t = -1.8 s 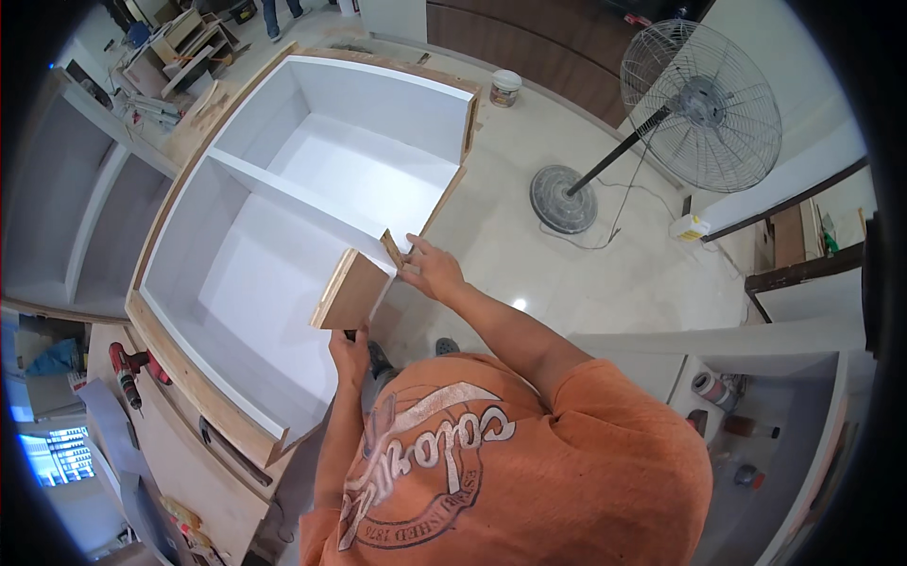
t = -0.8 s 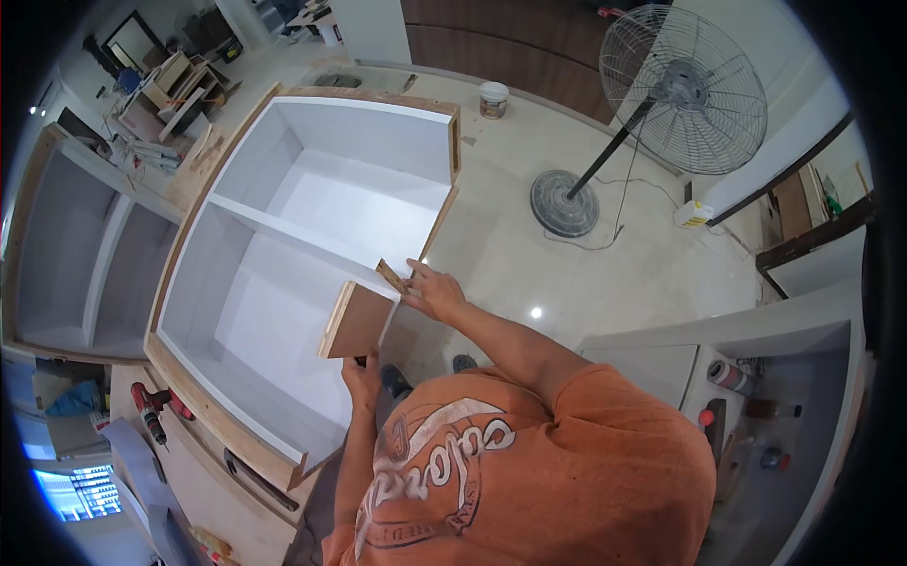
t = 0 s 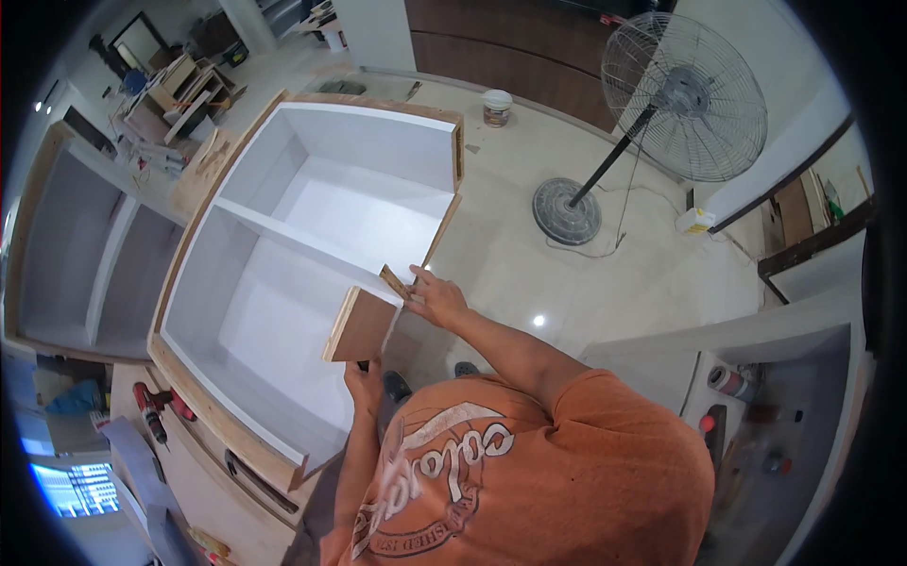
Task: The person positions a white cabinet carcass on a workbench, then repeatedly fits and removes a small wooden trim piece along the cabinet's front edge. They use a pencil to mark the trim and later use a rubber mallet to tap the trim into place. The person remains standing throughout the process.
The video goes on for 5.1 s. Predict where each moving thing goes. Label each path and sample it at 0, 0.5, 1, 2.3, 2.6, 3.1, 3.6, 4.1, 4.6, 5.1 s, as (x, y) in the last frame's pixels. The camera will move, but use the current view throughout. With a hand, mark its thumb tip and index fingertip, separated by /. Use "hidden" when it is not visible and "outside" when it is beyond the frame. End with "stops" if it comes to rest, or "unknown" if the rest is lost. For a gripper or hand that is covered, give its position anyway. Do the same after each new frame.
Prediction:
flat plywood piece: (361, 325) (367, 369) (404, 403) (254, 517) stops
black pencil with yellow end: hidden hidden (387, 436) (267, 541) (259, 531) (317, 494) (314, 484) (283, 470) stops
left hand: (374, 352)/(368, 348) (386, 396)/(376, 389) (392, 439)/(386, 434) (275, 533)/(278, 540) (262, 524)/(261, 523) (319, 498)/(324, 488) (317, 497)/(321, 487) (291, 484)/(291, 479) (286, 477)/(281, 474) (290, 484)/(283, 480)
right hand: (409, 306)/(408, 291) (412, 304)/(414, 285) (393, 266)/(400, 236) (410, 225)/(419, 219) (392, 245)/(408, 243) (392, 244)/(410, 238) (331, 406)/(330, 410) (318, 422)/(323, 429) (310, 426)/(318, 432) (294, 428)/(303, 432)

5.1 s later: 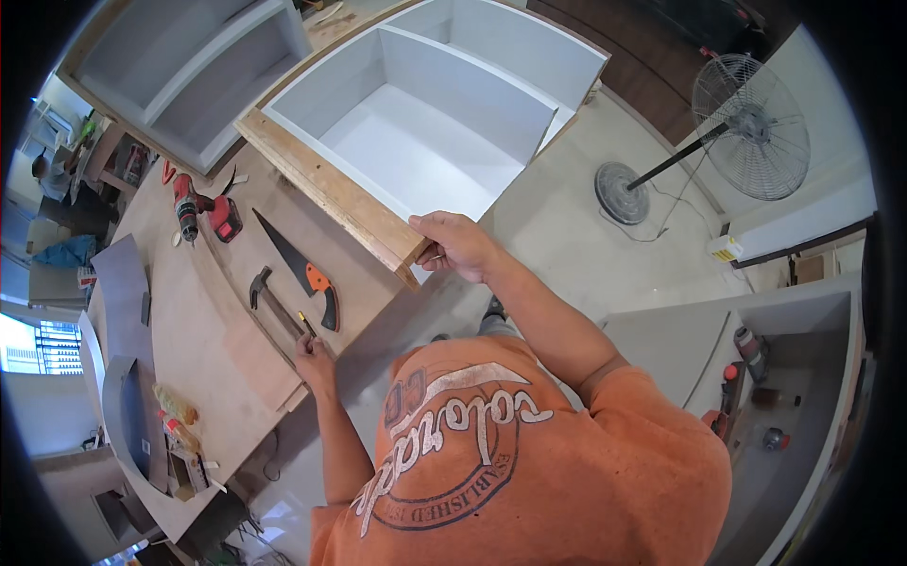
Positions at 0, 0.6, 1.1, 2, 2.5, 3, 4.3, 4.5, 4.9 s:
black pencil with yellow end: (308, 325) (365, 297) (389, 284) (407, 298) (403, 301) (397, 302) (377, 321) stops
left hand: (317, 338)/(308, 334) (384, 283)/(372, 264) (403, 265)/(392, 248) (401, 271)/(392, 257) (395, 274)/(389, 257) (391, 273)/(387, 258) (375, 287)/(369, 272) stops
right hand: (414, 218)/(411, 234) (413, 231)/(413, 240) (432, 217)/(419, 239) (410, 220)/(406, 239) (410, 214)/(412, 239) (413, 219)/(411, 244) (410, 246)/(407, 262) stops

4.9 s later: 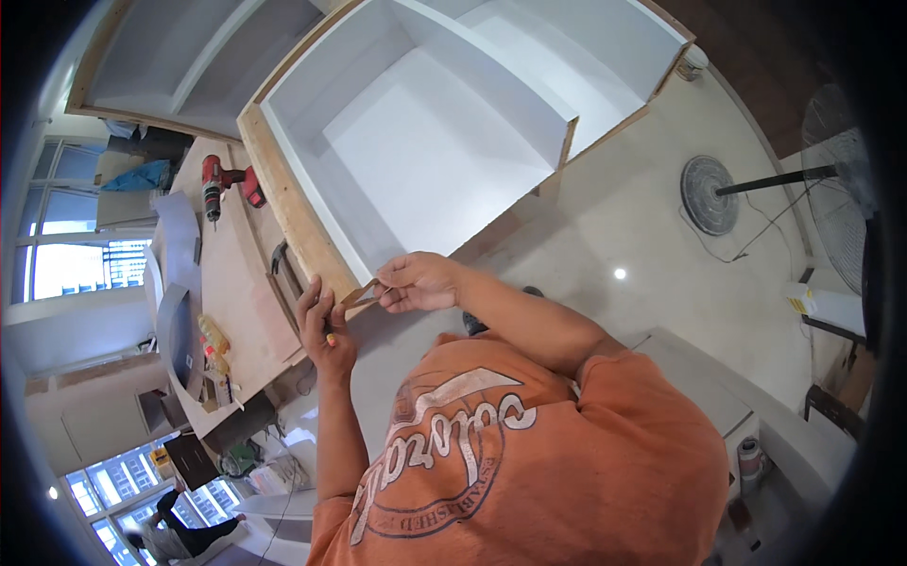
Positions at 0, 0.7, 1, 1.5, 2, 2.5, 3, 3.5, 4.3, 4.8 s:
black pencil with yellow end: (329, 335) (339, 326) (345, 324) (351, 319) (351, 317) (354, 320) (338, 325) (310, 297) (314, 301) (319, 304)
left hand: (337, 302)/(332, 290) (344, 295)/(338, 281) (348, 294)/(341, 281) (354, 290)/(345, 278) (356, 291)/(346, 278) (358, 291)/(345, 278) (346, 307)/(332, 291) (319, 308)/(318, 297) (323, 309)/(328, 306) (327, 310)/(332, 311)
right hand: (379, 271)/(377, 281) (388, 258)/(386, 279) (476, 242)/(473, 244) (583, 103)/(599, 96) (583, 99)/(589, 96) (593, 101)/(594, 99) (563, 259)/(572, 273) (593, 265)/(596, 271) (586, 125)/(594, 124) (585, 126)/(594, 127)

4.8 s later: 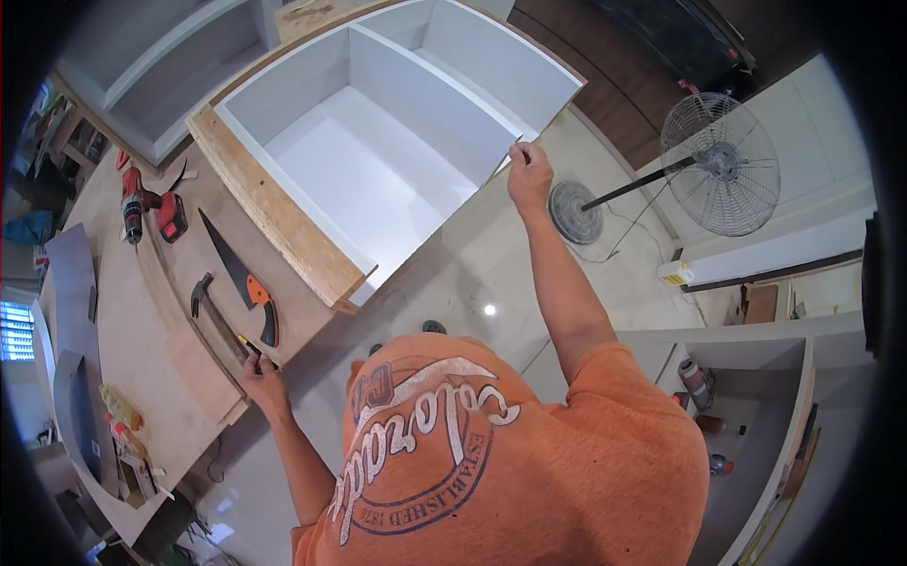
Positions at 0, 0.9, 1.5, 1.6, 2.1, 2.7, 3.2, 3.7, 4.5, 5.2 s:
black pencil with yellow end: (251, 348) (252, 346) (247, 330) (247, 325) (244, 331) (243, 334) (256, 337) stops
left hand: (262, 354)/(266, 355) (265, 355)/(265, 352) (254, 344)/(248, 341) (254, 340)/(247, 336) (253, 340)/(244, 336) (245, 343)/(236, 337) (231, 311)/(220, 301) (260, 300)/(246, 286) (321, 274)/(295, 254) (357, 293)/(347, 260)
right hand: (512, 148)/(516, 149) (515, 148)/(515, 144) (514, 146)/(515, 144) (516, 147)/(516, 147) (507, 159)/(507, 160) (496, 167)/(497, 166) (500, 148)/(500, 150) (493, 201)/(492, 205) (482, 192)/(480, 198) (486, 323)/(491, 324)

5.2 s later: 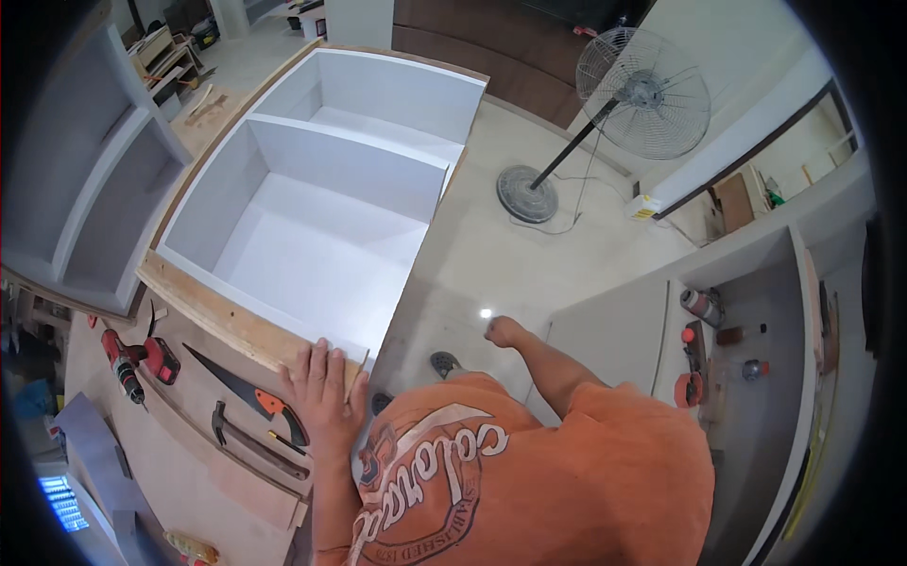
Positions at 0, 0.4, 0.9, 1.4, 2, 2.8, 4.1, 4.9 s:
wooden hand plane with orange knob: (694, 347) (694, 347) (694, 347) (694, 347) (694, 347) (692, 345) (472, 271) (447, 238)
left hand: (358, 376)/(335, 352) (366, 376)/(346, 346) (363, 379)/(346, 345) (364, 382)/(345, 343) (343, 365)/(326, 331) (537, 394)/(537, 380) (502, 287)/(435, 257) (470, 227)/(447, 236)
right hand: (486, 338)/(491, 337) (471, 369)/(478, 367) (492, 392)/(499, 391) (479, 377)/(485, 374) (512, 379)/(512, 388) (688, 361)/(695, 354) (499, 288)/(484, 261) (472, 158)/(442, 141)

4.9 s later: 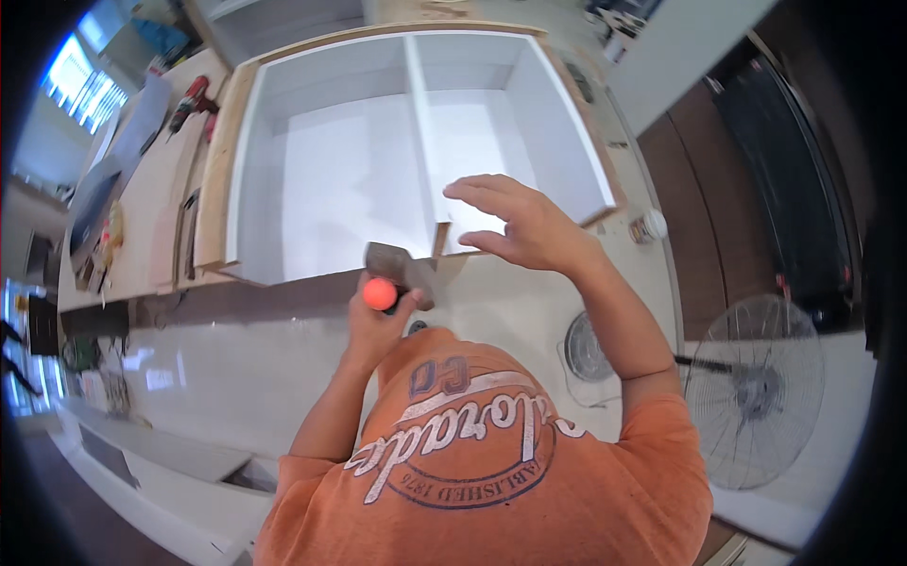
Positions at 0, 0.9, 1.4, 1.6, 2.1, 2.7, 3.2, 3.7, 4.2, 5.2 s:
wooden hand plane with orange knob: (397, 276) (427, 344) (499, 395) (531, 390) (572, 342) (450, 284) (436, 250) (416, 267) (428, 260) (419, 264)
left hand: (423, 293)/(403, 275) (407, 357)/(384, 354) (466, 422)/(462, 405) (497, 419)/(497, 396) (549, 378)/(535, 349) (462, 285)/(426, 295) (465, 250)/(402, 267) (442, 265)/(384, 280) (448, 256)/(395, 269) (440, 255)/(404, 263)
right hand: (476, 242)/(458, 195) (472, 207)/(441, 190) (540, 142)/(521, 131) (546, 139)/(527, 129) (554, 153)/(537, 149) (449, 195)/(417, 181) (436, 220)/(422, 206) (434, 216)/(421, 206) (435, 219)/(421, 205) (436, 215)/(425, 198)

